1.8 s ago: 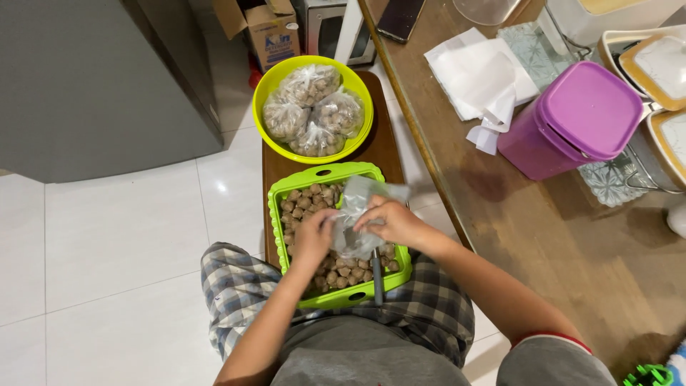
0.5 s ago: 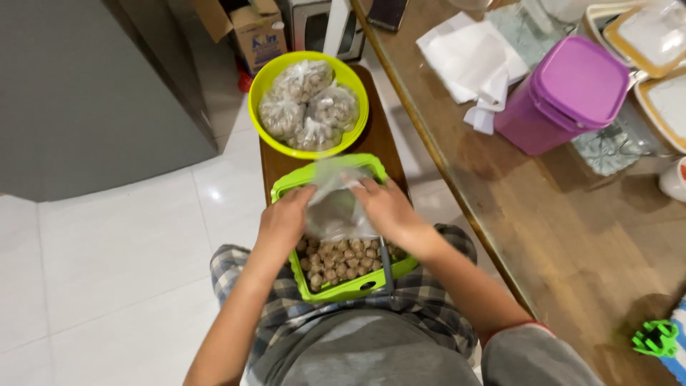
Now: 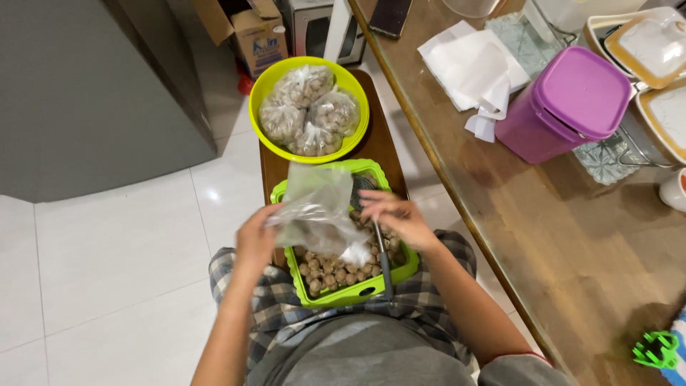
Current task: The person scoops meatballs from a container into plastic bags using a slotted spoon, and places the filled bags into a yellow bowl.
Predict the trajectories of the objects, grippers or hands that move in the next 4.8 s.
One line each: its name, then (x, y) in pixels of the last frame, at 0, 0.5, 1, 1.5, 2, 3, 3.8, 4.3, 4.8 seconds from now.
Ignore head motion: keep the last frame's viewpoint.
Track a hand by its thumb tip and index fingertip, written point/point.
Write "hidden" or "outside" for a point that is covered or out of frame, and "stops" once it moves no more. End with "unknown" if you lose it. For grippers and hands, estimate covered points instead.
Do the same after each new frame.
clear plastic bag: (318, 212) (252, 266) (280, 284) (280, 263) (294, 270) (271, 270) (271, 270) (265, 266) (269, 265)
gray slotted spoon: (381, 244) (379, 228) (365, 241) (360, 261) (377, 227) (381, 211) (379, 226) stops
left hand: (272, 229)/(282, 206) (231, 269)/(230, 253) (281, 242)/(280, 209) (299, 234)/(303, 228) (293, 250)/(273, 214) (260, 254)/(254, 247) (262, 251)/(256, 246) (258, 244)/(247, 270) (261, 234)/(257, 254)
right hand: (371, 219)/(364, 215) (379, 237)/(382, 234) (376, 260)/(371, 252) (370, 276)/(358, 258) (378, 230)/(377, 218) (384, 217)/(380, 195) (377, 225)/(377, 215) (374, 225)/(372, 220) (377, 226)/(373, 221)

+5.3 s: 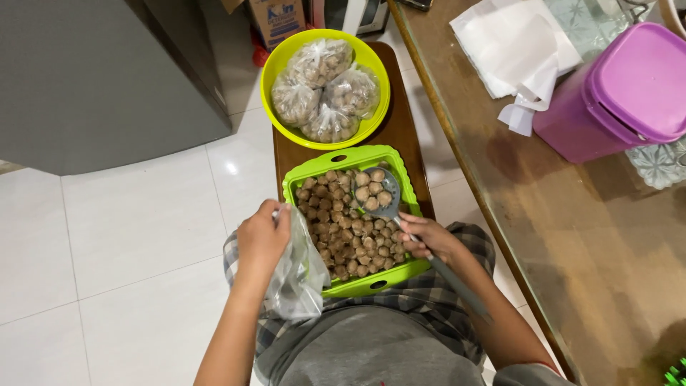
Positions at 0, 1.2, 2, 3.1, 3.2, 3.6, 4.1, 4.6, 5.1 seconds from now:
clear plastic bag: (297, 268) (353, 229) (299, 254) (334, 238) (330, 238) (320, 234) (317, 230) (312, 246) (323, 250)
gray slotted spoon: (405, 228) (391, 239) (404, 199) (419, 234) (419, 243) (372, 253) (374, 222) (373, 196) (390, 198)
scoop of meatballs: hidden hidden hidden (369, 195) (363, 202) (323, 223) hidden hidden hidden
left hand: (289, 209)/(283, 215) (331, 188)/(343, 191) (263, 220)/(278, 223) (304, 216)/(314, 210) (305, 216)/(314, 208) (288, 210)/(301, 202) (268, 219)/(281, 218) (265, 231)/(279, 221) (284, 238)/(295, 227)
right hand: (401, 225)/(396, 214) (388, 254)/(383, 229) (404, 197)/(400, 192) (416, 227)/(403, 215) (414, 237)/(400, 222) (368, 245)/(363, 227) (372, 226)/(370, 201) (378, 206)/(369, 180) (394, 215)/(386, 185)

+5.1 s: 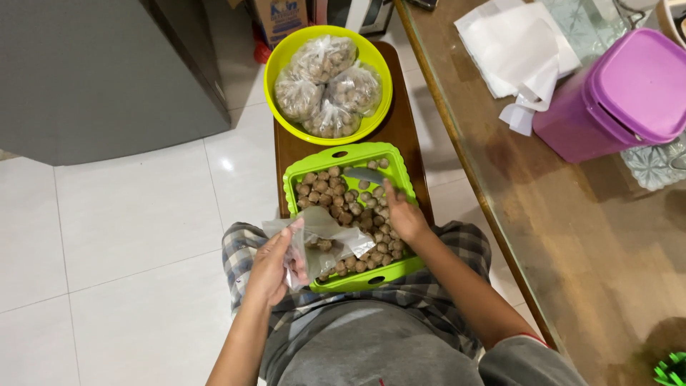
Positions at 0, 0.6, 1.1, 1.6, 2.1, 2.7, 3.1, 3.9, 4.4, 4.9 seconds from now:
clear plastic bag: (324, 244) (326, 247) (325, 250) (322, 248) (327, 244) (301, 233) (297, 227) (317, 238) (316, 240) (334, 240)
gray slotted spoon: (390, 195) (398, 206) (403, 191) (404, 215) (408, 237) (389, 265) (385, 266) (402, 202) (397, 215) (407, 220)
left hand: (286, 231)/(297, 221) (297, 237)/(308, 226) (294, 234)/(305, 223) (299, 237)/(300, 217) (300, 234)/(299, 210) (312, 238)/(316, 235) (315, 237)/(309, 261) (304, 246)/(299, 241) (299, 242)/(293, 249) (313, 234)/(314, 216)
right hand: (393, 213)/(386, 182) (402, 224)/(394, 195) (402, 195)/(405, 175) (401, 218)/(399, 199) (406, 233)/(394, 212) (390, 264)/(373, 247) (386, 269)/(369, 249) (401, 201)/(399, 190) (388, 206)/(385, 211) (400, 210)/(394, 208)

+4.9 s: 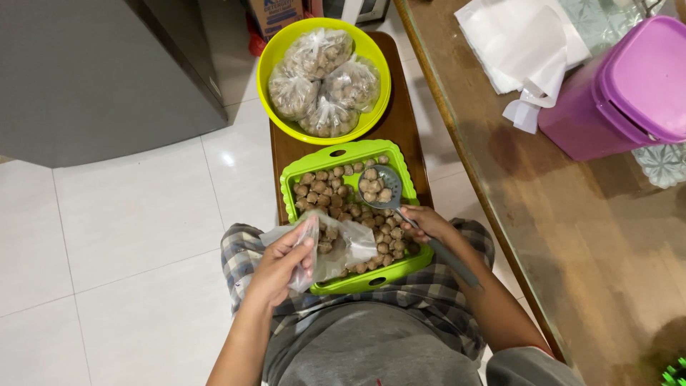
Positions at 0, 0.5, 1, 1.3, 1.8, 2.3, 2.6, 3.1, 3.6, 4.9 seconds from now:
clear plastic bag: (330, 247) (320, 244) (318, 233) (312, 236) (308, 239) (309, 242) (307, 241) (310, 236) (304, 236) (269, 244)
gray slotted spoon: (407, 220) (399, 255) (374, 240) (408, 202) (385, 197) (387, 212) (390, 215) (393, 221) (355, 235) (406, 200)
scoop of meatballs: (374, 187) (342, 216) (320, 237) hidden hidden hidden hidden hidden hidden hidden
scoop of meatballs: hidden hidden hidden hidden hidden hidden (354, 191) (345, 178) hidden hidden
left hand: (309, 241)/(309, 222) (297, 225)/(291, 199) (289, 226)/(270, 196) (277, 237)/(259, 208) (268, 242)/(252, 214) (267, 242)/(251, 215) (266, 240)/(251, 213) (276, 240)/(256, 204) (274, 233)/(255, 199) (225, 260)/(206, 222)
right hand: (400, 210)/(394, 207) (391, 243)/(376, 233) (365, 243)/(360, 223) (402, 201)/(402, 189) (380, 204)/(389, 199) (381, 206)/(379, 206) (381, 207)/(378, 209) (385, 211)/(376, 202) (351, 230)/(346, 212) (401, 202)/(402, 183)

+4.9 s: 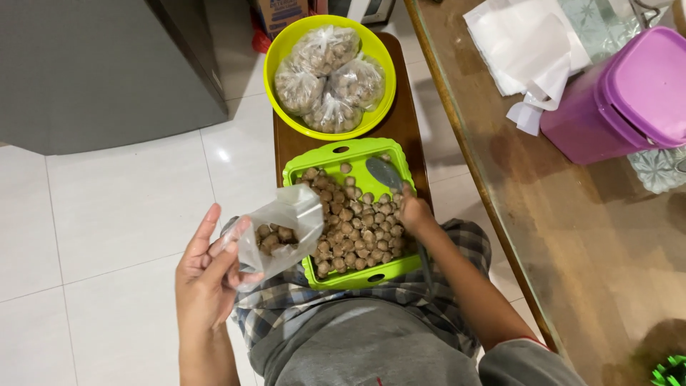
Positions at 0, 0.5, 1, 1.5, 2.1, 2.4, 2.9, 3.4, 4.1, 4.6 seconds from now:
clear plastic bag: (278, 235) (283, 237) (285, 236) (309, 238) (338, 244) (322, 241) (325, 250) (276, 261) (277, 256) (271, 256)
gray slotted spoon: (408, 199) (379, 210) (387, 215) (393, 215) (402, 238) (375, 248) (398, 201) (372, 193) (382, 215) (386, 219)
scoop of meatballs: hidden hidden (354, 191) (359, 182) (353, 190) (324, 228) hidden hidden hidden hidden
left hand: (234, 249)/(215, 210) (241, 249)/(225, 211) (242, 247)/(224, 208) (278, 251)/(261, 206) (302, 234)/(285, 199) (294, 230)/(274, 198) (288, 253)/(278, 214) (231, 274)/(216, 226) (224, 269)/(206, 225) (229, 265)/(213, 222)
right hand: (404, 201)/(405, 183) (372, 203)/(369, 199) (378, 205)/(377, 206) (385, 204)/(378, 203) (396, 227)/(385, 215) (372, 249)/(367, 229) (396, 198)/(395, 182) (368, 185)/(365, 195) (374, 211)/(372, 202) (377, 210)/(371, 208)

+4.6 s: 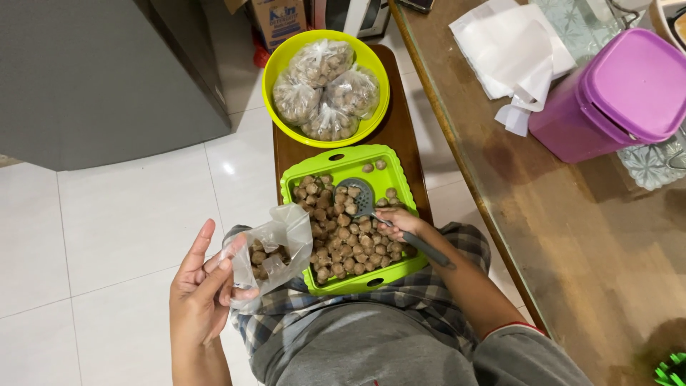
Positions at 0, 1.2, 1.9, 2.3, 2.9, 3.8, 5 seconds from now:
clear plastic bag: (269, 256) (318, 240) (307, 248) stops
gray slotted spoon: (385, 222) (370, 240) (398, 187) (390, 198) (386, 206) (385, 228) (361, 248)
scoop of meatballs: (346, 200) (318, 234) hidden hidden hidden hidden hidden
scoop of meatballs: hidden hidden hidden hidden hidden (349, 204) (306, 233)
left hand: (227, 266)/(213, 225) (284, 223)/(265, 195) (268, 254)/(257, 219) (265, 254)/(254, 220) (262, 253)/(251, 219) (260, 250)/(250, 217) (269, 232)/(250, 202)
right hand: (375, 213)/(369, 212) (366, 240)/(359, 220) (393, 194)/(397, 172) (386, 193)/(388, 191) (393, 215)/(377, 195) (377, 221)/(367, 218) (354, 242)/(346, 222)

